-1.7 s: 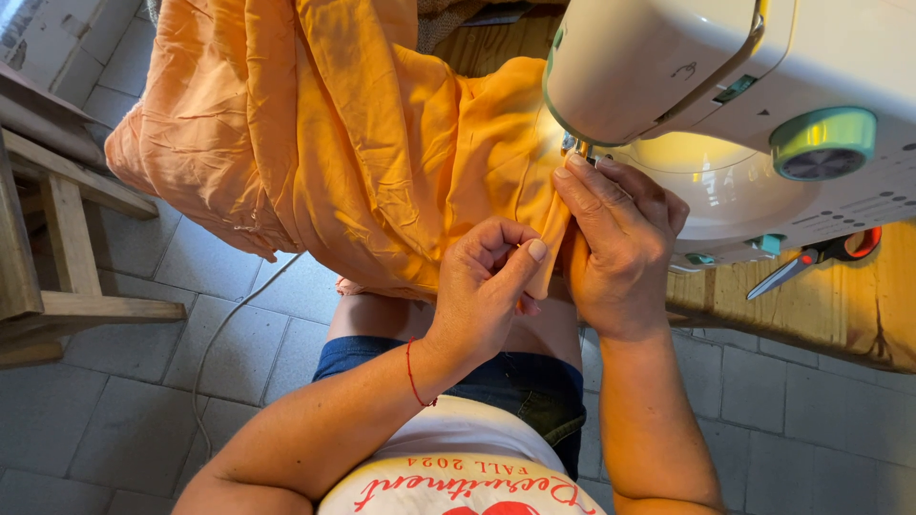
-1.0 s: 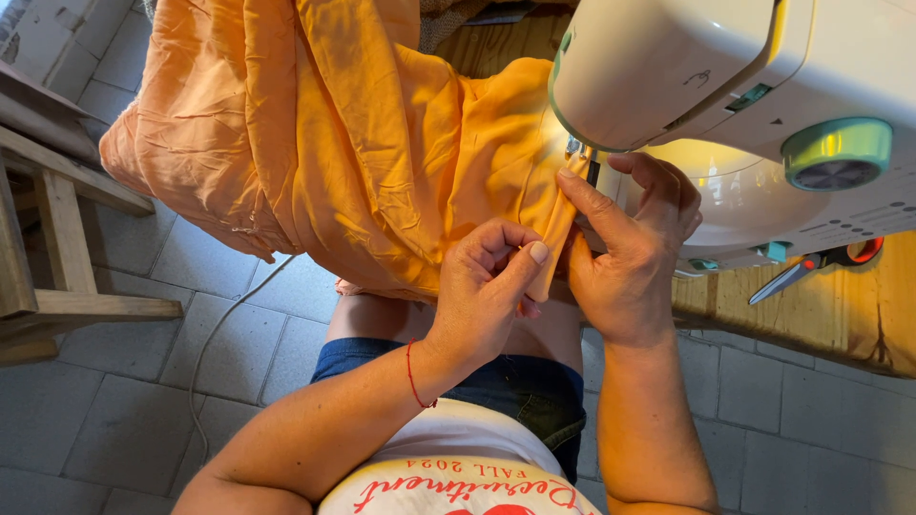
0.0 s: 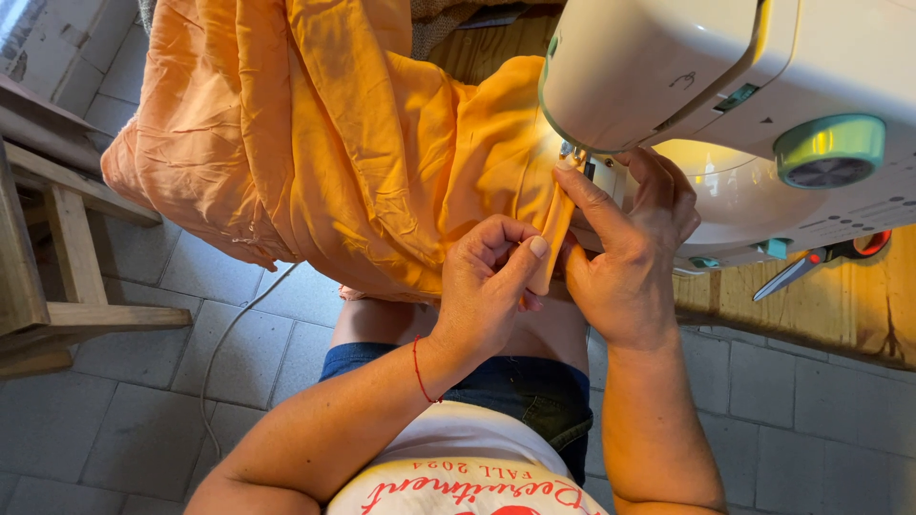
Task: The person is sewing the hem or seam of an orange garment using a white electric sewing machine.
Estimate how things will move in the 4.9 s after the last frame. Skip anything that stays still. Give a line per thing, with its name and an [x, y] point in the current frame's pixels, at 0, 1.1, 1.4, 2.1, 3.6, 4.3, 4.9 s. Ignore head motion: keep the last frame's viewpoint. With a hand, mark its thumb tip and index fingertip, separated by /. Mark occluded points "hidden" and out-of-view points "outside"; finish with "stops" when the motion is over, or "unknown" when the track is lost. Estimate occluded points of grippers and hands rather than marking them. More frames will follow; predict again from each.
left hand: [542, 239]/[540, 251] [544, 229]/[545, 242] [544, 223]/[544, 235] [549, 219]/[551, 228] [553, 198]/[557, 214] [557, 220]/[545, 210] [474, 255]/[481, 240]
right hand: [567, 213]/[558, 171] [562, 213]/[563, 178] [561, 213]/[565, 174] [573, 230]/[559, 181] [588, 229]/[562, 176] [596, 253]/[557, 185] [601, 259]/[558, 187]

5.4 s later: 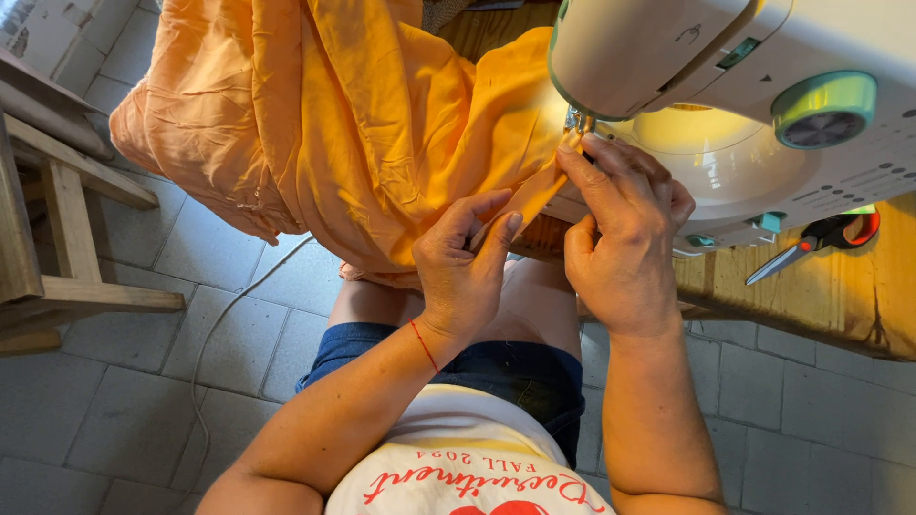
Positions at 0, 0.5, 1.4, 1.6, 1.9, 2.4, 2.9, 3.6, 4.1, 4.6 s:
left hand: [513, 214]/[504, 193] [514, 214]/[508, 196] [543, 214]/[544, 212] [517, 218]/[520, 225] [525, 214]/[527, 221] [542, 211]/[537, 244] [541, 205]/[543, 211] [535, 213]/[537, 218] [546, 217]/[548, 224] [543, 220]/[544, 228]
right hand: [602, 226]/[562, 152] [601, 224]/[562, 152] [590, 218]/[565, 150] [602, 229]/[570, 145] [586, 206]/[564, 149] [568, 173]/[560, 153] [560, 168]/[575, 138] [568, 177]/[562, 158] [574, 165]/[573, 144] [566, 175]/[560, 156]

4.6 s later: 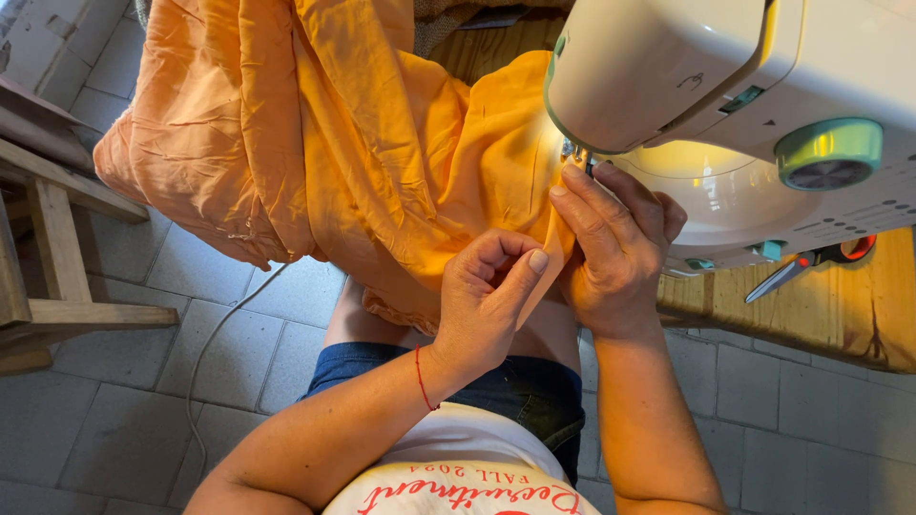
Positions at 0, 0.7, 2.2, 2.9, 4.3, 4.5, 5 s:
left hand: [541, 253]/[542, 259] [541, 253]/[541, 260] [538, 246]/[539, 253] [537, 238]/[538, 246] [548, 231]/[549, 243] stops
right hand: [564, 208]/[558, 188] [560, 202]/[565, 176] [562, 213]/[559, 176] [576, 216]/[561, 168] [569, 208]/[571, 173] [583, 211]/[564, 171] [592, 211]/[562, 179]

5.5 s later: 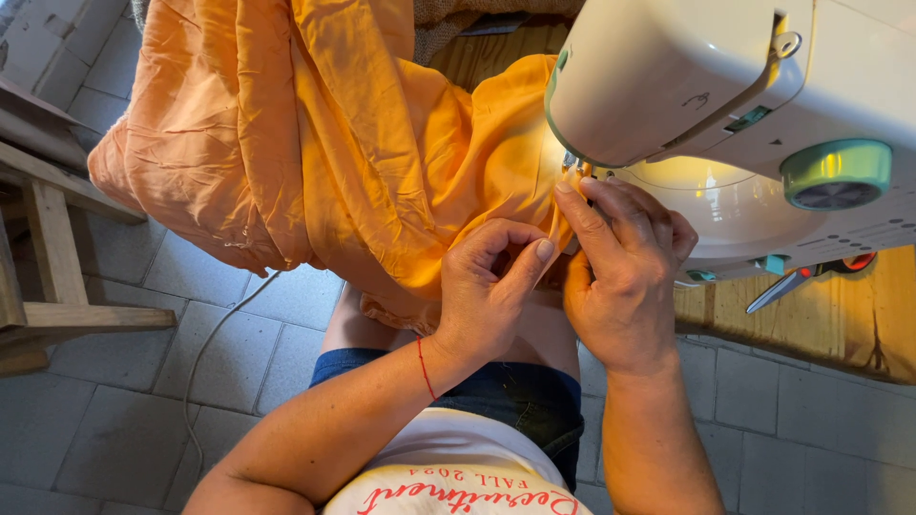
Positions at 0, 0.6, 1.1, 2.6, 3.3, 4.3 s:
left hand: [547, 240]/[547, 251] [548, 238]/[547, 249] [544, 237]/[545, 245] [558, 224]/[560, 232] [550, 224]/[552, 227] [551, 241]/[553, 224]
right hand: [593, 233]/[559, 191] [587, 225]/[559, 188] [600, 240]/[559, 185] [604, 242]/[565, 193] [601, 251]/[561, 189] [604, 259]/[564, 182]

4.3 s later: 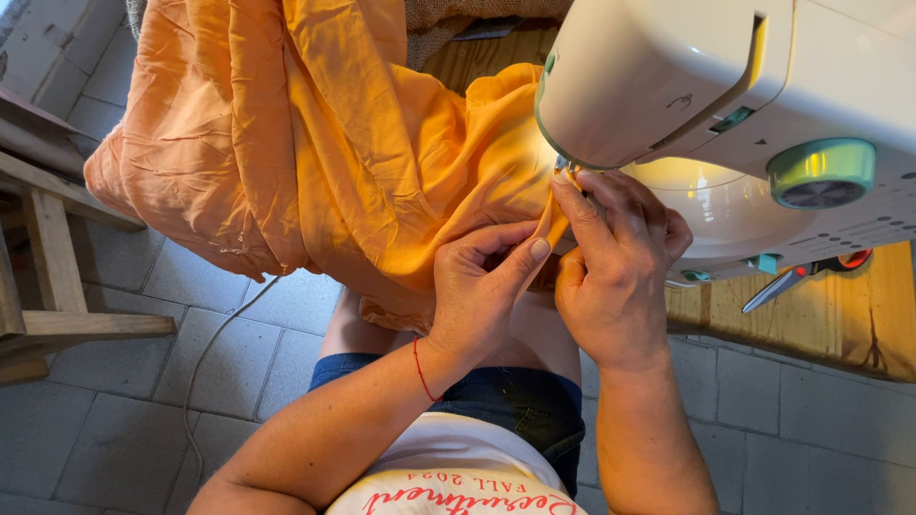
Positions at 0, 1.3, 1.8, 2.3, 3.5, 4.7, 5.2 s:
left hand: [545, 242]/[547, 226] [536, 235]/[538, 245] [542, 235]/[545, 239] [541, 230]/[546, 233] [548, 230]/[546, 232] [515, 272]/[510, 252] [511, 284]/[503, 251]

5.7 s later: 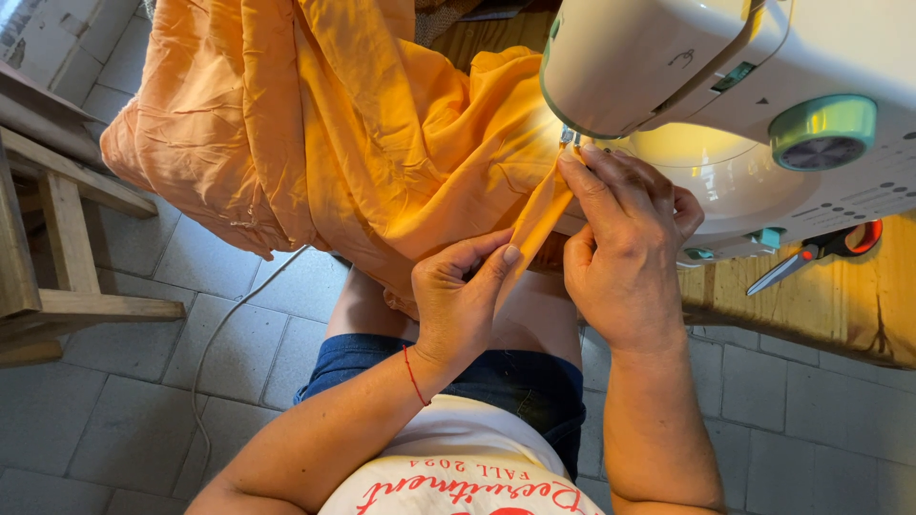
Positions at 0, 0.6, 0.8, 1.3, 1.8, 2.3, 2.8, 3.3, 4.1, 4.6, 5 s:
left hand: [513, 249]/[513, 234] [520, 239]/[527, 248] [506, 236]/[515, 253] [514, 243]/[515, 276] [521, 243]/[527, 263] [530, 244]/[534, 266] [552, 246]/[557, 263] [543, 241]/[546, 260] [537, 237]/[542, 256] [540, 234]/[546, 252] [539, 230]/[545, 247]
right hand: [604, 234]/[563, 159] [598, 229]/[570, 156] [604, 233]/[566, 156] [605, 234]/[559, 162] [604, 229]/[560, 159] [596, 235]/[558, 171] [575, 216]/[560, 168] [594, 233]/[559, 162] stops

